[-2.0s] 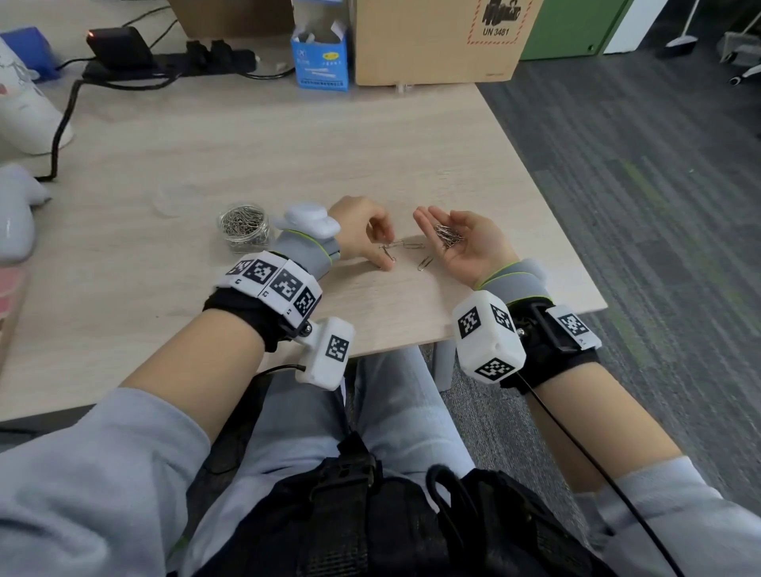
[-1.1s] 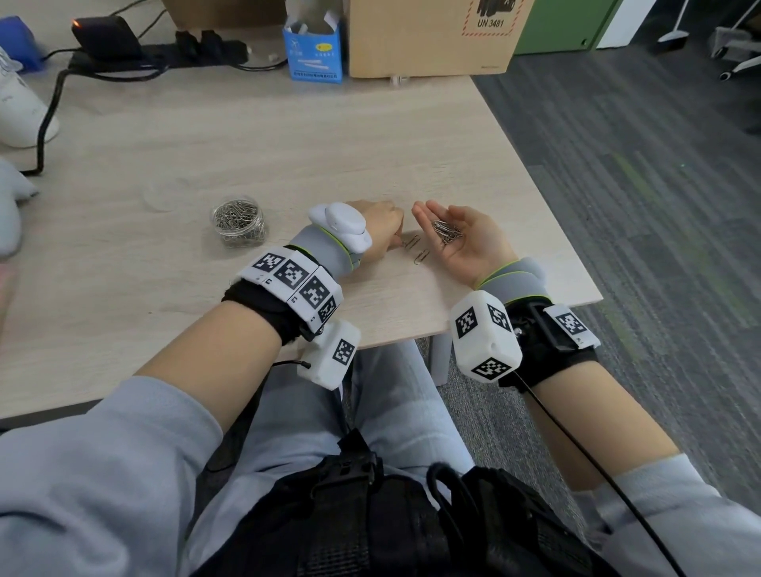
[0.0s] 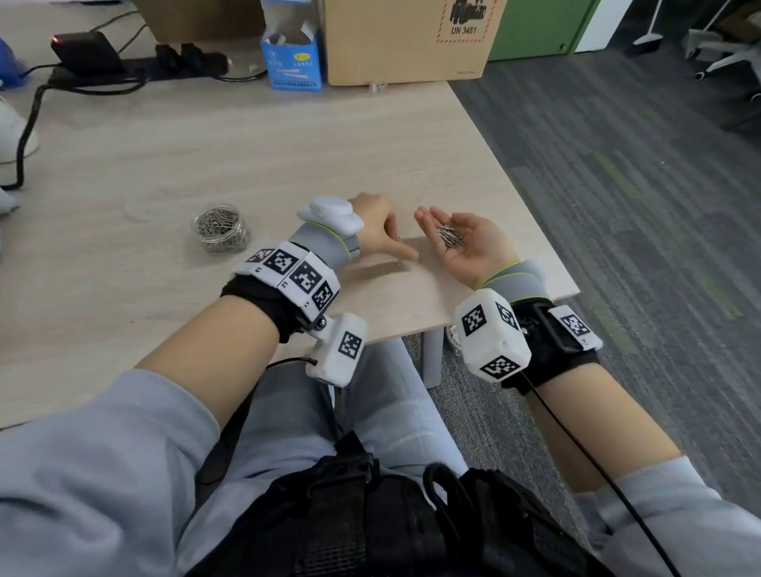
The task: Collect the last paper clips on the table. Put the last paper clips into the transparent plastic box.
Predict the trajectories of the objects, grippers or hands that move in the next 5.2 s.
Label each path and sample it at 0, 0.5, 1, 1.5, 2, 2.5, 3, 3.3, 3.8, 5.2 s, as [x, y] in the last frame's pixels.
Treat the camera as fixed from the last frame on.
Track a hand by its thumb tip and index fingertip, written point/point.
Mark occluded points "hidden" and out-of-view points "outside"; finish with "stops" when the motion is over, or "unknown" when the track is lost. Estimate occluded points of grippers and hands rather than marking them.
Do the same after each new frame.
bunch of metal paper clips: [449, 237] [454, 239] [453, 235] [451, 234] [408, 236] [309, 211] [252, 210] [229, 213] hidden hidden
left hand: [417, 256]/[391, 246] [400, 251]/[387, 234] [396, 246]/[388, 247] [393, 234]/[391, 230] [387, 205]/[382, 204] [239, 154]/[256, 163] [204, 181]/[243, 198] [204, 185]/[240, 199] [201, 188]/[235, 196] [179, 198]/[189, 192]
right hand: [448, 216]/[430, 209] [453, 219]/[435, 212] [452, 215]/[434, 208] [449, 214]/[431, 207] [408, 214]/[385, 215] [302, 192]/[272, 192] [248, 181]/[219, 199] [242, 178]/[217, 200] [233, 164]/[224, 193] [207, 179]/[197, 177]

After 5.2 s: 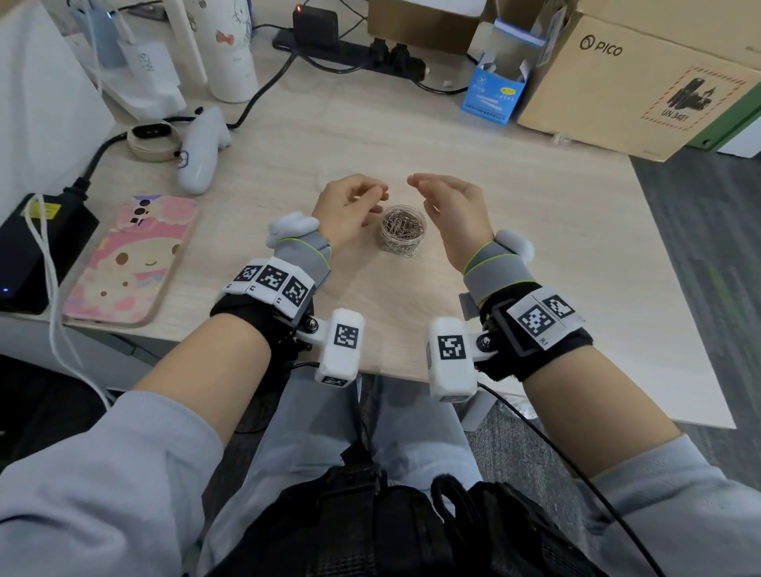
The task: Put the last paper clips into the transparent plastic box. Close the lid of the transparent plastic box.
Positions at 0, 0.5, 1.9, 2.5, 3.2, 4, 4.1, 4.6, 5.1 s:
round transparent plastic box: [402, 230] [402, 230] [394, 232] [397, 230] [418, 231] [463, 226] [466, 223] [464, 218] [463, 216]
round transparent plastic lid: [333, 180] [349, 183] [419, 207] [405, 219] [435, 223] [472, 219] [474, 216] [468, 213] [465, 205]
left hand: [377, 191]/[388, 188] [359, 199]/[346, 162] [410, 270]/[389, 203] [414, 258]/[403, 213] [433, 268]/[432, 229] [486, 251]/[473, 214] [489, 250]/[481, 213] [493, 248]/[474, 211] [480, 220]/[459, 175]
right hand: [418, 186]/[407, 180] [413, 203]/[409, 195] [404, 226]/[415, 192] [396, 240]/[393, 210] [430, 250]/[429, 216] [459, 218]/[464, 237] [464, 214]/[469, 235] [474, 205]/[473, 218] [489, 189]/[481, 204]

